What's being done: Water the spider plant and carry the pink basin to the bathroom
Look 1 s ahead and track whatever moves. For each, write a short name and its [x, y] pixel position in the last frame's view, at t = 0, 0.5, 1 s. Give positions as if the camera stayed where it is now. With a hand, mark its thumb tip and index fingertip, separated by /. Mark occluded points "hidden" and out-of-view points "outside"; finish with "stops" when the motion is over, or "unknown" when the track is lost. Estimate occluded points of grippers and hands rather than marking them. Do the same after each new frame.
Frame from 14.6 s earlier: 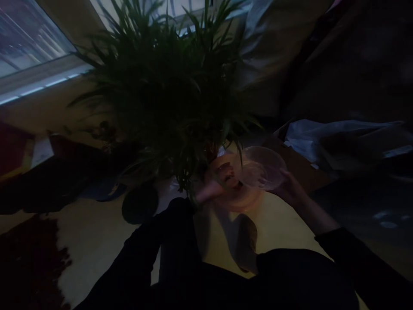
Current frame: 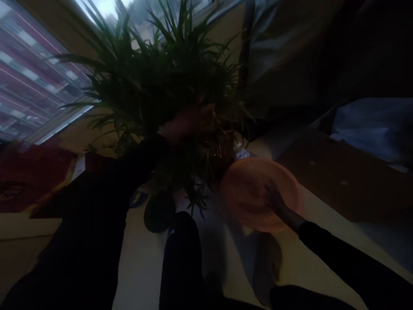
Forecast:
clear plastic bowl: [257, 195] [259, 190] [261, 188]
left hand: [207, 120]/[212, 105] [241, 124]/[241, 127] [222, 98]/[217, 91]
right hand: [260, 182]/[260, 179] [268, 183]/[268, 182] [274, 181]/[271, 179]

